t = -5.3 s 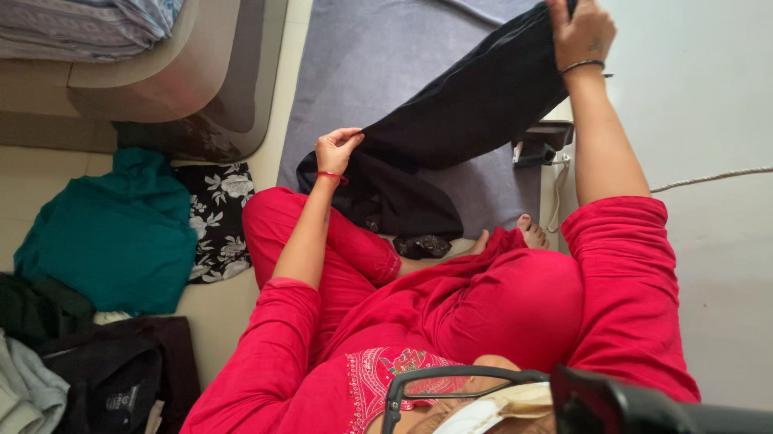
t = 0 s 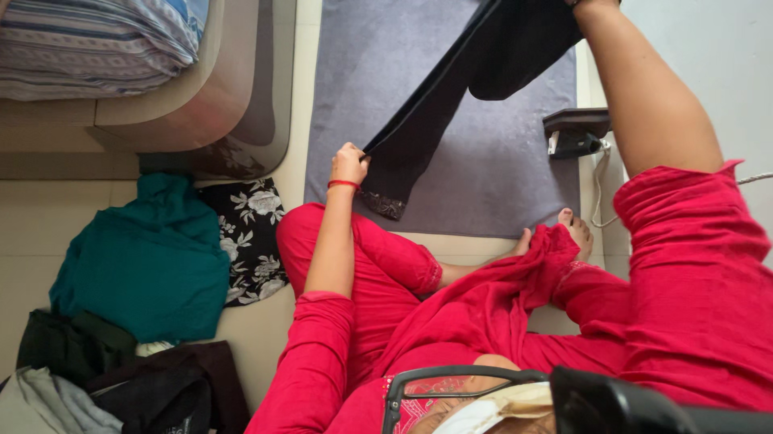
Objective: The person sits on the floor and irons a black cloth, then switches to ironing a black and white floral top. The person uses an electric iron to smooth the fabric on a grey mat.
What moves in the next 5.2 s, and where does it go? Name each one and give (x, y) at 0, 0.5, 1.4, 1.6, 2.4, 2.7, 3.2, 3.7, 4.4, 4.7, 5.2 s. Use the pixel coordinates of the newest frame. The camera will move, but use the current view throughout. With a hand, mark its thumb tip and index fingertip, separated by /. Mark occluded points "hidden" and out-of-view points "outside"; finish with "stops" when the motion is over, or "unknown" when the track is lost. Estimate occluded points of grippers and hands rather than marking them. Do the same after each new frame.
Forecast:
black trousers with sequin cuffs: (477, 66) (484, 68) (418, 100) (405, 105) (411, 114) (414, 112) (415, 90) (379, 102) (399, 158) (405, 150) (401, 150)
left hand: (369, 157)/(365, 155) (346, 155)/(335, 151) (274, 138)/(291, 136) (298, 134)/(304, 136) (383, 164)/(397, 163) (384, 154)/(395, 152) (366, 148)/(374, 148) (317, 148)/(324, 141) (308, 139)/(297, 136) (331, 109)/(322, 103) (346, 106)/(358, 84)

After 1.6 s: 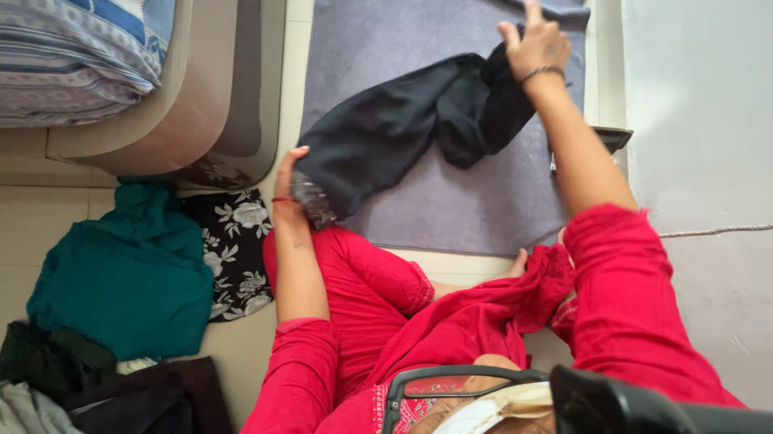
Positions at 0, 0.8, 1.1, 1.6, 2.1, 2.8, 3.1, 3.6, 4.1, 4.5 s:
black trousers with sequin cuffs: (411, 121) (416, 130) (420, 128) (422, 108) (384, 116) (402, 171) (407, 162) (403, 163) (402, 156) (399, 151)
left hand: (302, 147)/(307, 149) (385, 177)/(400, 177) (388, 169)/(400, 167) (368, 160)/(376, 159) (319, 159)/(325, 152) (309, 150)/(298, 147) (334, 120)/(324, 114) (349, 117)/(361, 96) (334, 98)/(338, 93) (320, 89)/(328, 74)
right hand: (502, 26)/(530, 3) (397, 215)/(396, 182) (434, 186)/(414, 157) (445, 55)/(448, 48) (511, 66)/(513, 54) (485, 182)/(492, 171) (491, 169)/(501, 163) (491, 158)/(507, 143) (491, 142)/(510, 136) (498, 142)/(507, 127)

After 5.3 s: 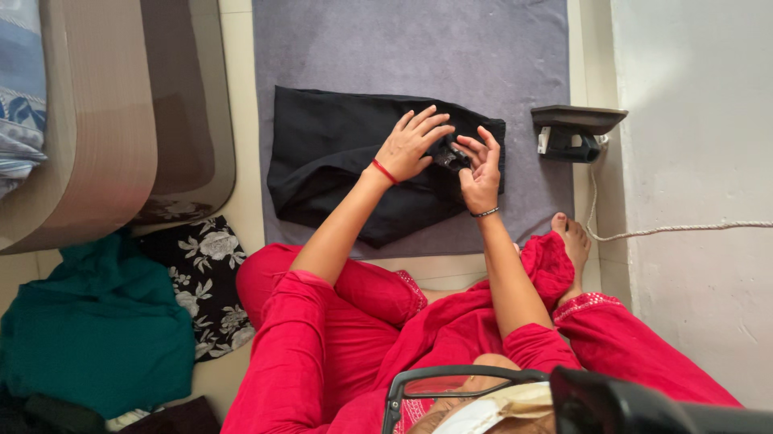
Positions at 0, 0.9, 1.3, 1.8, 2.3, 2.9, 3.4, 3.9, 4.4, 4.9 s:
black trousers with sequin cuffs: (362, 157) (359, 153) (359, 154) (362, 147) (355, 144) (357, 150) (343, 153) (365, 165) (365, 160) (363, 156)
left hand: (430, 158)/(451, 128) (443, 150)/(446, 148) (447, 147)/(450, 143) (428, 164)/(437, 157) (421, 175)/(428, 168) (433, 163)/(438, 157) (434, 160)/(437, 142) (330, 131)/(338, 119) (255, 108)/(264, 97) (252, 96)/(263, 74)
right hand: (464, 170)/(482, 128) (474, 154)/(488, 127) (449, 161)/(487, 128) (454, 169)/(466, 143) (444, 172)/(460, 141) (471, 154)/(468, 149) (435, 165)/(451, 153) (424, 182)/(419, 173) (465, 131)/(470, 127) (457, 129)/(471, 123)

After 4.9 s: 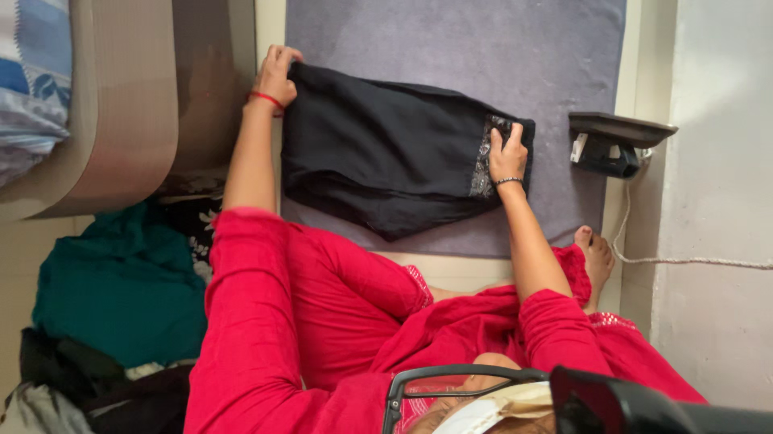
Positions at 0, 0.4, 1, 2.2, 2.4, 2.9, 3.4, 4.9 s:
black trousers with sequin cuffs: (393, 151) (398, 174) (404, 190) (399, 177) (398, 176) (398, 166) (408, 169) (506, 161)
left hand: (284, 82)/(297, 59) (305, 190)/(291, 140) (295, 191)/(297, 173) (304, 188)/(290, 162) (308, 186)/(290, 159) (293, 192)/(292, 155) (290, 189)/(299, 159) (435, 189)/(417, 184)
right hand: (493, 129)/(509, 123) (496, 155)/(516, 137) (373, 247)/(371, 232) (324, 220)/(325, 203) (321, 214)/(318, 198) (320, 211)/(316, 206) (364, 198)/(369, 178) (546, 173)/(568, 161)

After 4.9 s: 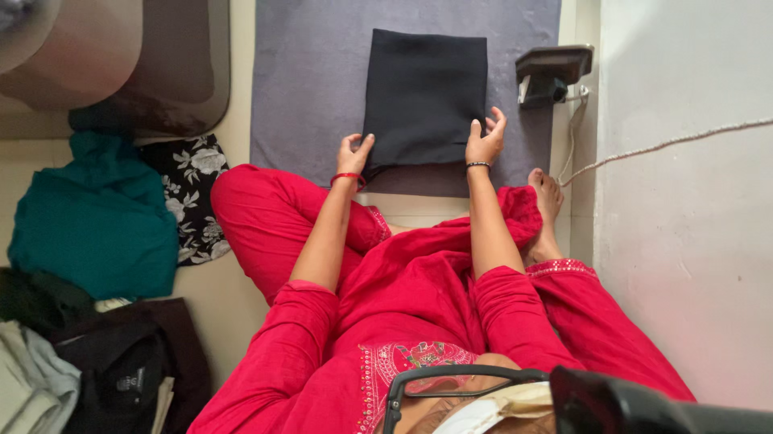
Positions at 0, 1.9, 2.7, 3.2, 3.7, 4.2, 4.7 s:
black trousers with sequin cuffs: (425, 99) hidden (139, 158) (117, 189) stops
black and white floral top: (197, 193) (204, 183) (274, 366) (229, 403) (233, 424) outside (370, 73)
teal garment: (97, 223) (97, 223) (223, 275) (201, 281) stops
left hand: (371, 138)/(358, 136) (208, 212)/(164, 190) (247, 363)/(257, 348) (234, 320)/(232, 330) (269, 361)/(268, 365) (3, 432)/(9, 411) (435, 119)/(433, 100)

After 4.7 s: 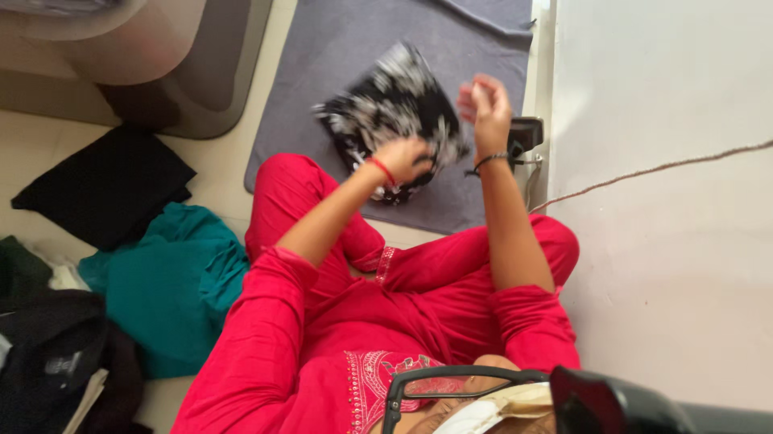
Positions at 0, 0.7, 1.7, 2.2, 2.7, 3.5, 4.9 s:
black and white floral top: (389, 118) (384, 120) (391, 126) (391, 129) (388, 143) (389, 140) (400, 138)
left hand: (429, 166)/(429, 152) (372, 132)/(361, 133) (381, 139)/(402, 143) (359, 97)/(382, 99) (370, 132)/(363, 106) (367, 134)/(349, 112) (331, 130)/(342, 131)
right hand: (477, 86)/(474, 79) (420, 120)/(419, 117) (452, 125)/(456, 117) (471, 136)/(459, 120) (427, 152)/(434, 149) (414, 158)/(421, 146) (467, 140)/(464, 134)

